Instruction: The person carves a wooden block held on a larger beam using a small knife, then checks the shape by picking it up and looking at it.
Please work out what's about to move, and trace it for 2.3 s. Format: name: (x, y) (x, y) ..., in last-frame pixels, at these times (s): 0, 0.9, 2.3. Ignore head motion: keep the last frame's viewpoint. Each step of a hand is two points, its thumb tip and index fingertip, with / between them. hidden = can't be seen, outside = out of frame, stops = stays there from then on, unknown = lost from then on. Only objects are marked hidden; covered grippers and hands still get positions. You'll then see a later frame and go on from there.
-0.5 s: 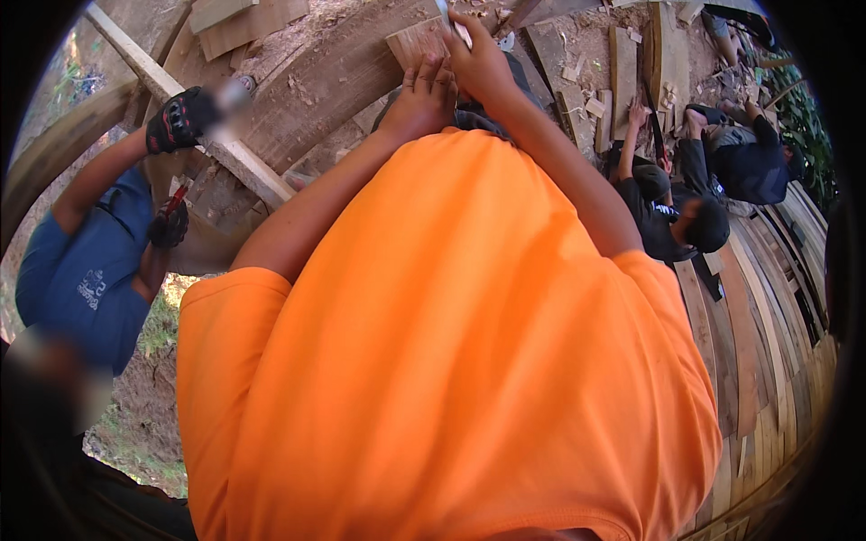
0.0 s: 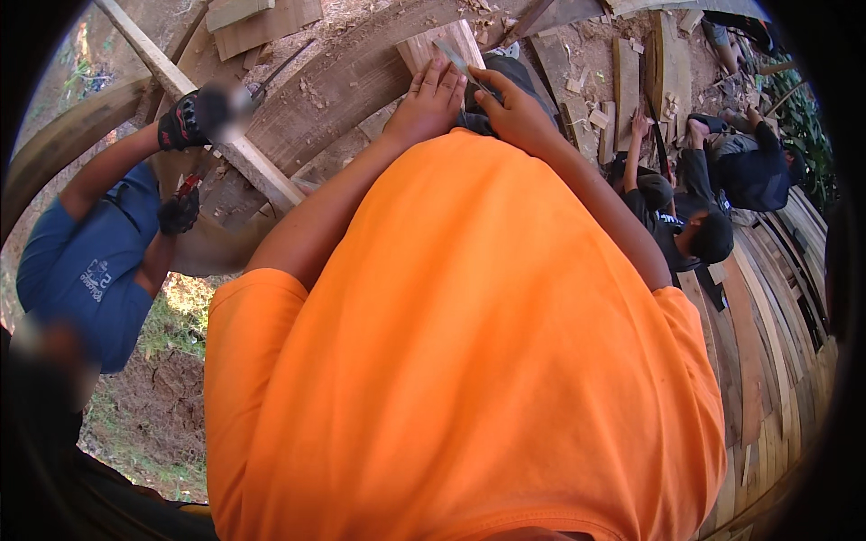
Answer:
small carving knife: (467, 73) (451, 35) (472, 54)
left hand: (452, 105)/(459, 78) (456, 101)/(461, 76) (468, 88)/(472, 65)
right hand: (475, 94)/(474, 74) (454, 58)/(454, 36) (480, 79)/(481, 58)

